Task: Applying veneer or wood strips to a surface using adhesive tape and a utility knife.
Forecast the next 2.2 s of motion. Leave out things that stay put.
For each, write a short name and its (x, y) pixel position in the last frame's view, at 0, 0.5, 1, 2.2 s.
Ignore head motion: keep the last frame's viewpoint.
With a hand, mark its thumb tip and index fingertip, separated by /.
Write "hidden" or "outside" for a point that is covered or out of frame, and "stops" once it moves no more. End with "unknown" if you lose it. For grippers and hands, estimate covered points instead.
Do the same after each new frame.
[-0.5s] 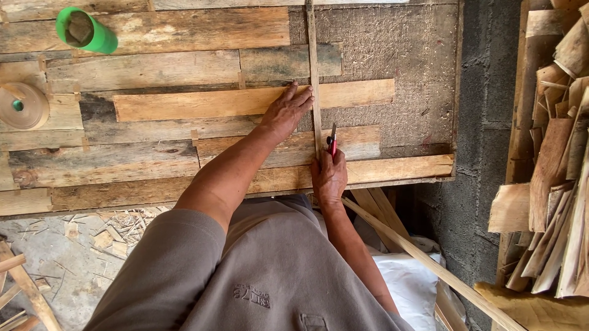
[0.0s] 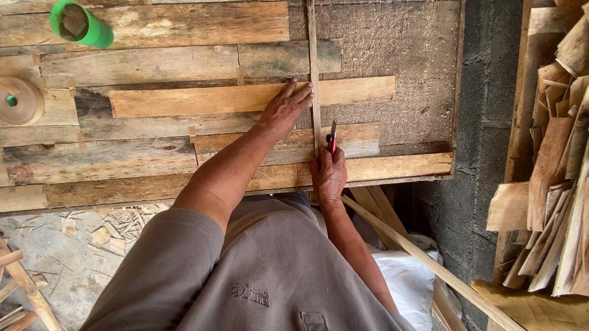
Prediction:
left hand: (286, 108)/(313, 94) (286, 107)/(314, 93) (289, 108)/(314, 93) (311, 110)/(309, 99)

